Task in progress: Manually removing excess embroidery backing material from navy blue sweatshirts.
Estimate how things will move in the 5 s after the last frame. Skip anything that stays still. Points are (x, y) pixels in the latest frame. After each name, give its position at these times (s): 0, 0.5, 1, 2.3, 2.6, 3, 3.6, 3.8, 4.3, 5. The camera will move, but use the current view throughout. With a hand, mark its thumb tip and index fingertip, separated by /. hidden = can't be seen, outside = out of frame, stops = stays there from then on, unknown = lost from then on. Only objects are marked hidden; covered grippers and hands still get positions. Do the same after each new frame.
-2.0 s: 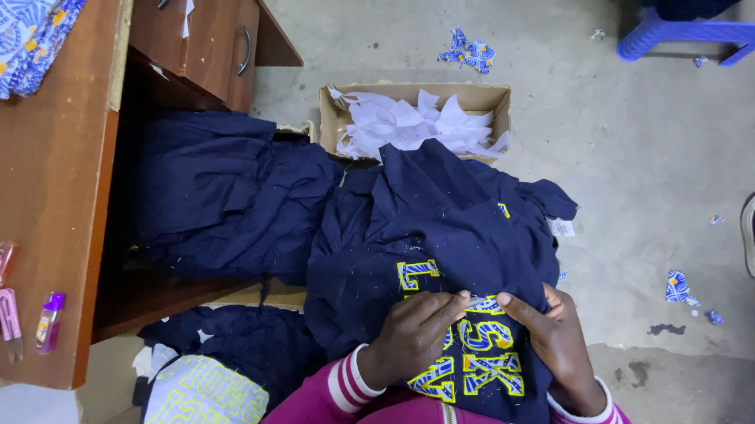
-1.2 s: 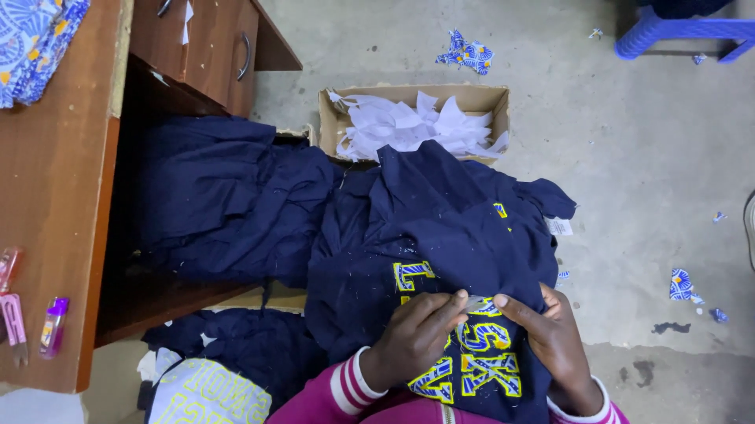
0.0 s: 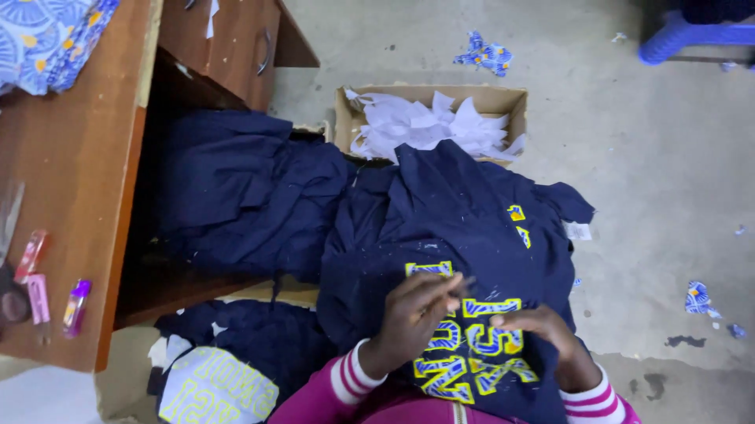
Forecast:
navy sweatshirt with yellow-edged ISK LIONS lettering: (462, 300) (468, 301) (479, 295) (488, 296) (487, 297) (487, 301) (493, 306) (502, 302) (511, 313) (520, 312)
small metal thread snips: (460, 286) (467, 311) (411, 304) (448, 333) (450, 334) (454, 331) (446, 337) (403, 317) (452, 329) (479, 364)
left hand: (451, 297)/(455, 275) (459, 331)/(463, 306) (413, 326)/(405, 299) (450, 344)/(441, 323) (447, 342)/(441, 328) (451, 344)/(443, 324) (445, 346)/(440, 330) (409, 321)/(409, 292) (453, 339)/(457, 314) (485, 391)/(493, 375)
right hand: (511, 348)/(492, 329) (521, 344)/(505, 317) (538, 311)/(518, 305) (486, 355)/(478, 329) (483, 360)/(483, 318) (483, 372)/(485, 318) (493, 367)/(490, 319) (527, 327)/(523, 302) (560, 361)/(518, 320) (539, 341)/(530, 297)

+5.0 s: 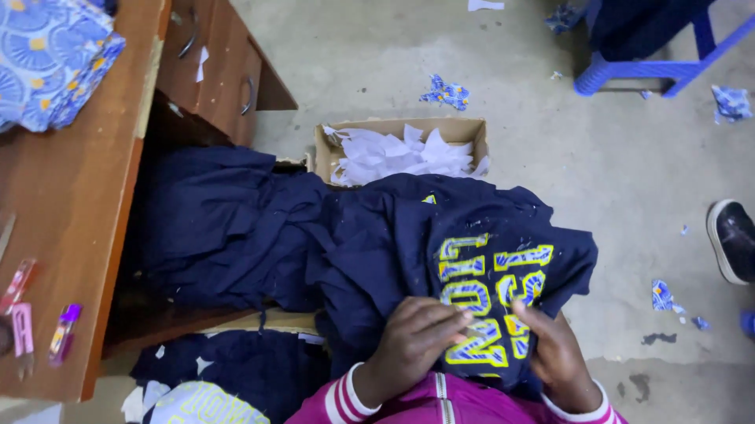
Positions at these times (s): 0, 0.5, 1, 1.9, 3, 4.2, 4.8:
navy sweatshirt with yellow-edged ISK LIONS lettering: (495, 289) (496, 276) (491, 281) (491, 284) (511, 303) (479, 292) (478, 292)
small metal thread snips: (462, 322) (458, 302) (468, 307) (463, 303) (444, 337) (452, 302) (444, 302)
left hand: (470, 345)/(475, 327) (461, 312)/(468, 293) (464, 310)/(471, 295) (458, 305)/(465, 292) (449, 346)/(457, 324) (450, 307)/(461, 297) (440, 301)/(455, 296)
right hand: (514, 309)/(503, 277) (502, 311)/(509, 278) (501, 297)/(505, 262) (498, 308)/(502, 274) (528, 350)/(496, 305) (491, 318)/(479, 289) (493, 312)/(476, 286)

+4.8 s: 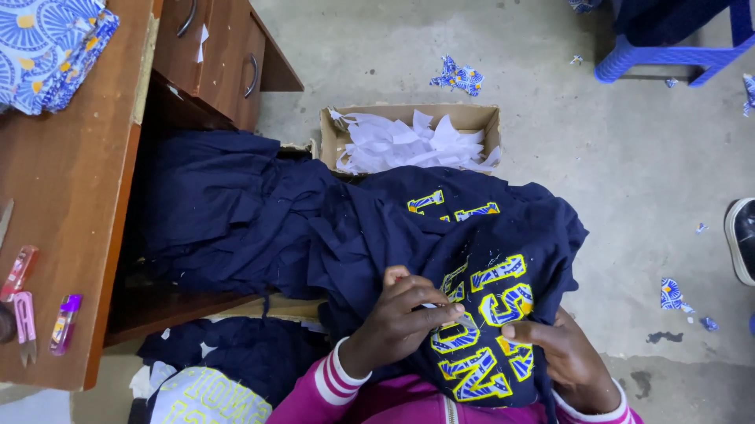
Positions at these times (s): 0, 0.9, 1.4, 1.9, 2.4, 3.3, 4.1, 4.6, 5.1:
navy sweatshirt with yellow-edged ISK LIONS lettering: (486, 300) (488, 300) (492, 296) (491, 302) (492, 298) (497, 293) (498, 289) stops
small metal thread snips: (451, 313) (456, 302) (453, 298) (455, 306) (449, 309) (455, 313) stops
left hand: (446, 312)/(462, 309) (457, 305)/(467, 293) (451, 300)/(464, 295) (450, 307)/(463, 298) (447, 314)/(457, 301) (450, 329)/(468, 315) (453, 327)/(446, 312) (457, 334)/(451, 315) (456, 335)/(446, 312)
right hand: (502, 322)/(484, 292) (495, 331)/(490, 293) (496, 330)/(490, 290) (498, 333)/(498, 290) (504, 326)/(497, 284) (504, 321)/(497, 291) (513, 317)/(510, 283) (520, 321)/(526, 282) (525, 317)/(517, 280)

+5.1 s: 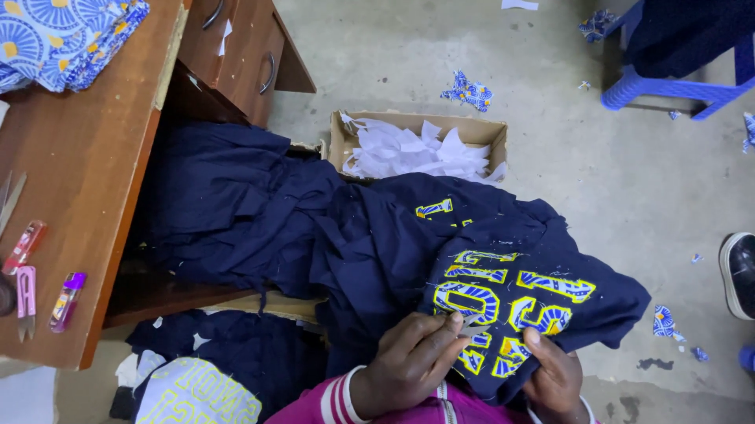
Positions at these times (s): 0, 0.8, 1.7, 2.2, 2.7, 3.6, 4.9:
navy sweatshirt with yellow-edged ISK LIONS lettering: (507, 300) (504, 299) (510, 303) (490, 289) (522, 294) (526, 300) (517, 297)
small metal thread snips: (462, 322) (461, 322) (469, 318) (446, 295) (456, 312) (466, 318) (452, 313)
left hand: (464, 340)/(457, 316) (463, 339)/(458, 318) (463, 330)/(462, 313) (459, 295)/(455, 277) (451, 325)/(453, 308) (458, 331)/(462, 317) (452, 324)/(446, 302)
right hand: (529, 329)/(522, 293) (529, 324)/(524, 289) (528, 327)/(525, 283) (458, 348)/(459, 316) (540, 350)/(496, 290) (539, 355)/(498, 298) (522, 350)/(487, 321)

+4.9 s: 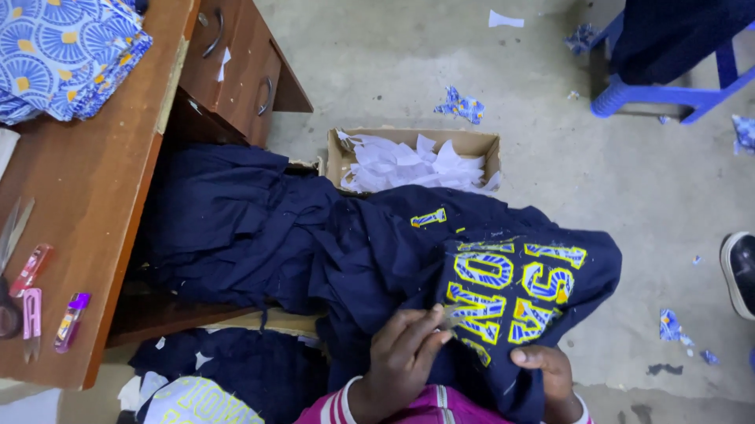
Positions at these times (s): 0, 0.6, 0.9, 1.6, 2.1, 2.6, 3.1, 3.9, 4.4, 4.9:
navy sweatshirt with yellow-edged ISK LIONS lettering: (511, 304) (511, 307) (510, 307) (512, 305) (503, 301) (503, 294) stops
small metal thread snips: (444, 320) (460, 328) (452, 333) (457, 323) (458, 316) (465, 337) (461, 332) (458, 322) (459, 324) (464, 325)
left hand: (444, 331)/(437, 309) (455, 341)/(454, 325) (453, 345)/(449, 322) (452, 340)/(455, 323) (456, 333)/(456, 310) (462, 354)/(461, 331) (460, 345)/(455, 322) (458, 337)/(450, 315) (458, 339)/(448, 319) (461, 337)/(460, 322)
right hand: (517, 357)/(484, 329) (503, 360)/(488, 341) (516, 358)/(482, 322) (509, 361)/(507, 339) (531, 333)/(499, 303) (520, 311)/(496, 291) (525, 313)/(508, 289) (521, 323)/(522, 308) (517, 334)/(520, 320) (519, 335)/(519, 320)

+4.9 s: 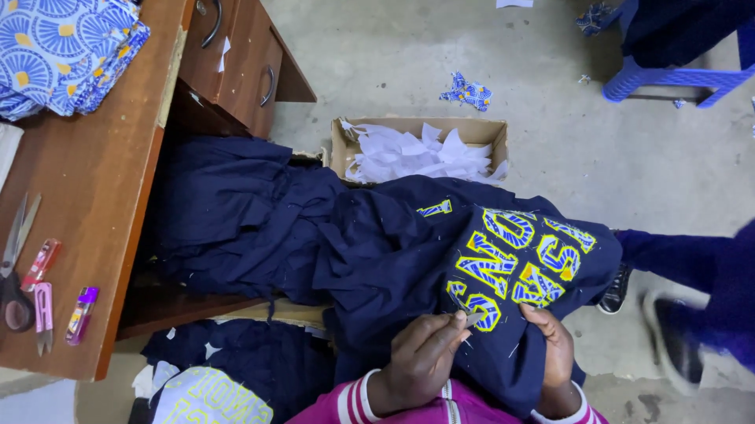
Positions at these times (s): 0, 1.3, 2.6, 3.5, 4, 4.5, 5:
navy sweatshirt with yellow-edged ISK LIONS lettering: (505, 285) (479, 247) (477, 251) stops
small metal thread snips: (468, 320) (381, 296) (415, 305) (437, 314) (439, 315) stops
left hand: (465, 332)/(464, 317) (414, 298)/(403, 326) (413, 319)/(392, 271) (432, 323)/(432, 307) (436, 324)/(433, 308) (437, 326)/(433, 308) (440, 324)/(440, 307)
right hand: (525, 327)/(525, 312) (460, 218)/(503, 163) (479, 306)/(499, 274) (485, 333)/(488, 303) (492, 331)/(487, 313) (491, 334)/(486, 316) (486, 333)/(485, 317)

